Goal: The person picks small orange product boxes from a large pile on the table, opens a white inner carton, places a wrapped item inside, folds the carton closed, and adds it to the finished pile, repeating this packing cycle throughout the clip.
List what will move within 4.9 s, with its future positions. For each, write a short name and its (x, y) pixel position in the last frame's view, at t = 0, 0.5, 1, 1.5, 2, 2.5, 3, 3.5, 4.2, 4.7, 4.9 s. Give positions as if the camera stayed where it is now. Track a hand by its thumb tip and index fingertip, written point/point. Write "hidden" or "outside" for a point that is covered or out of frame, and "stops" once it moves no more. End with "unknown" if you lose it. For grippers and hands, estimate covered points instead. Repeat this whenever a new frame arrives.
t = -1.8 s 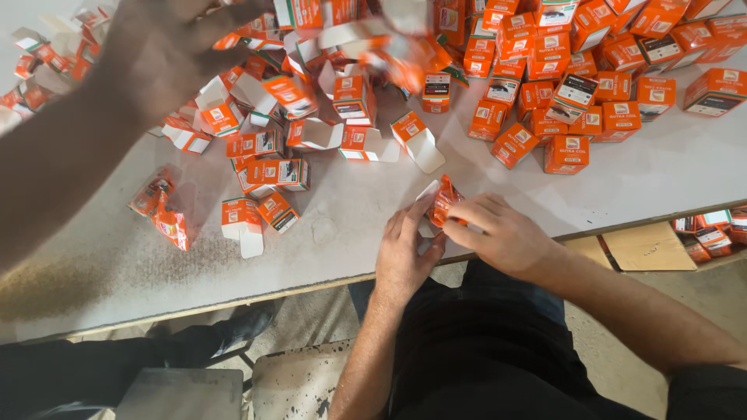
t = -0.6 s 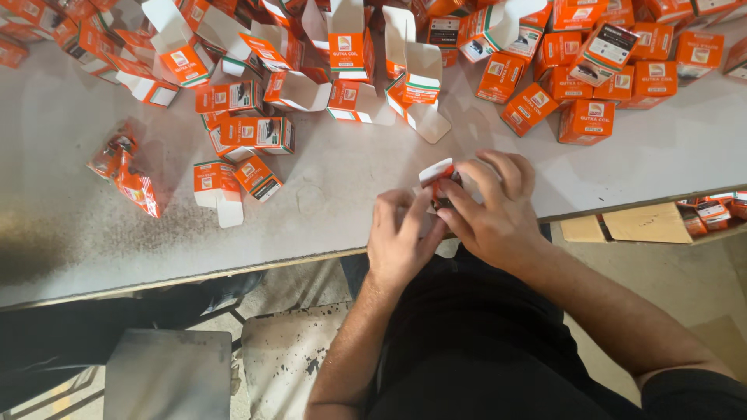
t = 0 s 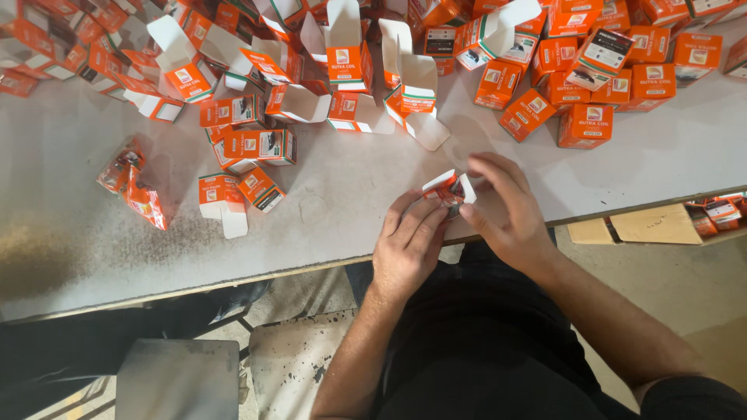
orange product carton: (483, 42) (483, 42) (483, 42) (483, 42) (483, 42) (483, 42) (483, 42) (413, 202) (395, 193) (360, 198) (385, 188)
orange plastic-wrapped item: hidden hidden hidden hidden hidden hidden hidden hidden (530, 3) (451, 216) (467, 201)
left hand: (443, 224)/(445, 205) (445, 219)/(434, 178) (450, 220)/(436, 190) (450, 223)/(434, 208) (451, 223)/(429, 199) (439, 232)/(447, 212) (434, 230)/(425, 213) (441, 227)/(394, 173) (416, 210)/(388, 193) (377, 222)/(350, 198) (400, 216)/(372, 194)
right hand: (465, 211)/(471, 168) (453, 199)/(463, 167) (448, 220)/(444, 184) (450, 202)/(443, 167) (455, 221)/(449, 202) (466, 225)/(456, 206) (611, 79)/(641, 41) (439, 225)/(428, 218) (569, 19)/outside (425, 252)/(435, 205) (445, 230)/(434, 213)

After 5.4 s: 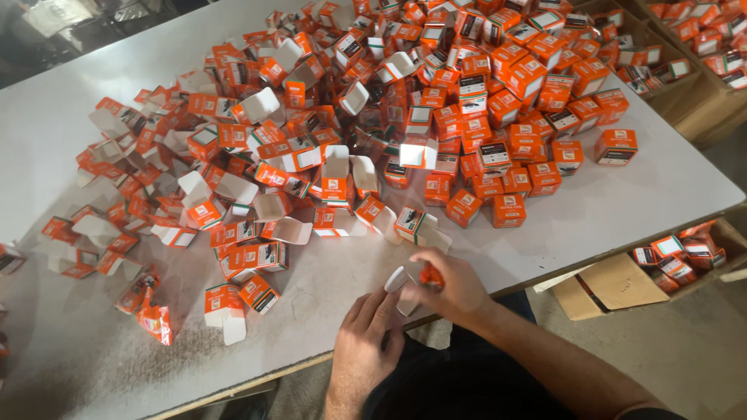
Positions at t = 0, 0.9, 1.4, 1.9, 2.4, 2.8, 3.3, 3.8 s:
orange product carton: (400, 292) (400, 283) (390, 277) (398, 277) (397, 278) (401, 274) (398, 278) (408, 292)
orange plastic-wrapped item: (431, 276) (439, 274) (395, 275) (406, 289) (397, 278) (400, 274) hidden hidden
left hand: (397, 327)/(391, 298) (408, 303)/(390, 273) (411, 304)/(379, 269) (411, 307)/(393, 279) (407, 301)/(377, 278) (404, 302)/(397, 279) (404, 302)/(397, 282) (408, 306)/(384, 286)
right hand: (407, 291)/(416, 261) (430, 295)/(429, 253) (417, 300)/(394, 281) (423, 295)/(404, 291) (403, 295)/(398, 275) (415, 286)/(409, 250) (407, 290)/(395, 274) (415, 306)/(399, 283)

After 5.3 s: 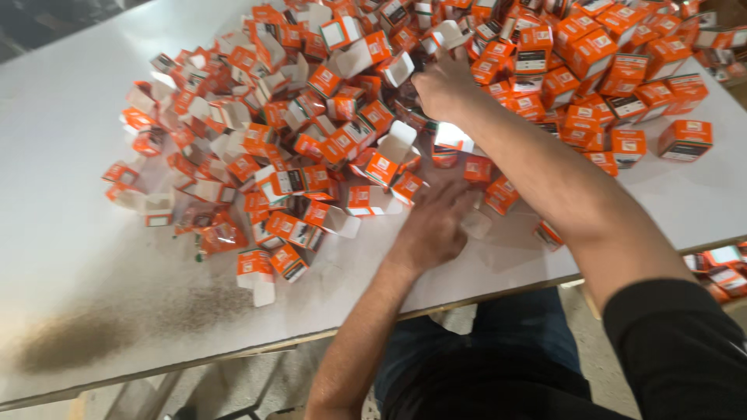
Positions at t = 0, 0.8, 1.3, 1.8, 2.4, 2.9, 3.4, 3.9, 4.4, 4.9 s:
orange product carton: (467, 216) (402, 257) (426, 263) (434, 266) (435, 264) (429, 259) (433, 264) (435, 259) (425, 258) (438, 274)
orange plastic-wrapped item: hidden (462, 260) (496, 258) (487, 257) (474, 255) (434, 263) (437, 271) (438, 263) hidden hidden
left hand: (456, 227)/(474, 192) (409, 279)/(389, 265) (430, 289)/(409, 261) (424, 282)/(419, 265) (446, 289)/(424, 255) (441, 287)/(424, 252) (447, 285)/(429, 260) (441, 286)/(422, 261) (435, 279)/(430, 266) (436, 287)/(420, 272)
right hand: (416, 100)/(416, 86) (471, 263)/(446, 250) (476, 257)/(474, 238) (453, 255)/(453, 248) (460, 266)/(470, 238) (439, 280)/(431, 253) (455, 274)/(442, 264) (446, 264)/(451, 245) (442, 276)/(435, 255) (443, 290)/(436, 265)

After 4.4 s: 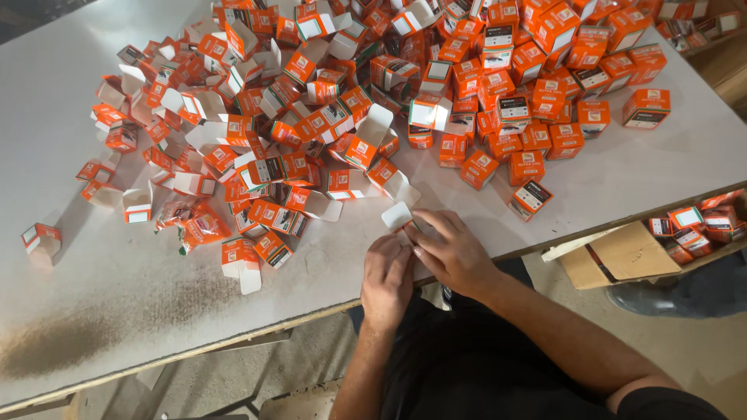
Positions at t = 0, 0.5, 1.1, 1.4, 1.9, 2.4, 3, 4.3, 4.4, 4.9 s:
orange product carton: (404, 234) (416, 249) (418, 250) (418, 250) (441, 223) (466, 187) stops
orange product carton: (386, 178) (386, 178) (386, 178) (386, 178) (386, 178) (386, 178) (386, 178) (411, 226) (415, 239) (418, 247)
orange plastic-wrapped item: hidden hidden hidden hidden hidden (369, 53) (451, 238) (449, 249) (450, 246) (454, 233)
left hand: (414, 254)/(408, 241) (416, 262)/(399, 248) (413, 268)/(412, 254) (417, 266)/(414, 254) (405, 248)/(407, 224) (393, 87)/(392, 84) (443, 235)/(440, 209) (415, 245)/(402, 214) (424, 259)/(405, 224) (430, 268)/(407, 244)
right hand: (421, 250)/(412, 230) (422, 264)/(414, 240) (427, 269)/(419, 250) (428, 260)/(418, 249) (448, 240)/(436, 228) (480, 208)/(476, 193) (443, 234)/(438, 206) (430, 252)/(426, 229) (420, 251)/(420, 236) (430, 242)/(427, 233)

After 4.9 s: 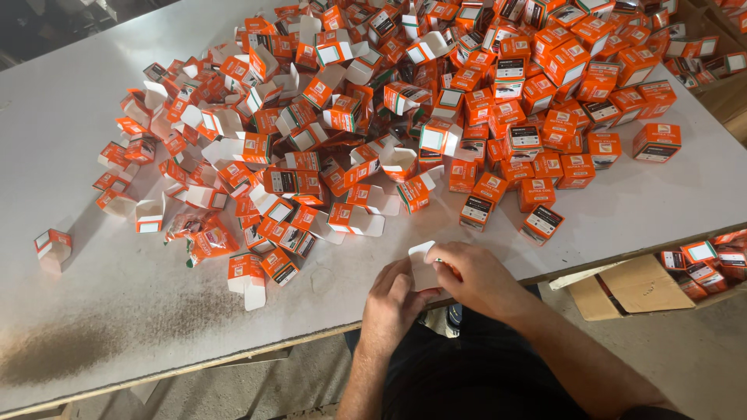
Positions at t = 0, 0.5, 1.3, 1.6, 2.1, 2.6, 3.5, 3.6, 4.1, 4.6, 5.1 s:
orange product carton: (425, 271) (420, 262) (416, 263) (417, 264) (418, 261) (420, 261) (428, 273) (428, 275) (428, 268) (514, 212) (513, 210)
orange plastic-wrapped item: (463, 258) (468, 245) (418, 272) (420, 267) (420, 267) hidden hidden hidden hidden hidden hidden
left hand: (437, 293)/(415, 268) (433, 284)/(408, 242) (426, 285)/(411, 258) (432, 282)/(406, 259) (429, 283)/(411, 254) (422, 286)/(419, 262) (429, 288)/(406, 272) (426, 289)/(406, 271) (422, 292)/(423, 281) (379, 230)/(378, 215) (377, 94)/(378, 90)
right hand: (437, 266)/(434, 257) (461, 289)/(459, 247) (422, 282)/(411, 261) (423, 270)/(422, 260) (424, 269)/(422, 259) (426, 278)/(421, 257) (440, 283)/(425, 266) (432, 289)/(425, 265) (439, 291)/(428, 275) (511, 233)/(517, 211) (498, 239)/(498, 225)

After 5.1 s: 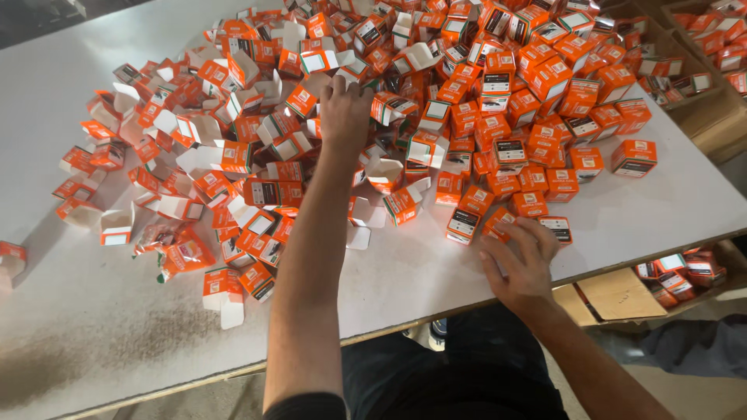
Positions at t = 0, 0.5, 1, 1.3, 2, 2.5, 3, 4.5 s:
orange product carton: (402, 205) (402, 205) (404, 200) (396, 232) (411, 287) (401, 277) (402, 279) (405, 281)
orange plastic-wrapped item: hidden (428, 121) (486, 272) (479, 280) (443, 266) (447, 274) (403, 274) hidden
left hand: (363, 105)/(364, 100) (398, 166)/(401, 142) (420, 216)/(421, 193) (411, 252)/(406, 229) (396, 304)/(398, 291) (410, 291)/(396, 262) (402, 304)/(391, 266) (411, 304)/(393, 272)
right hand: (486, 254)/(487, 241) (476, 262)/(499, 208) (491, 251)/(478, 250) (469, 255)/(466, 264) (434, 273)/(432, 255) (451, 293)/(448, 255) (428, 294)/(400, 274) (399, 283)/(402, 272)

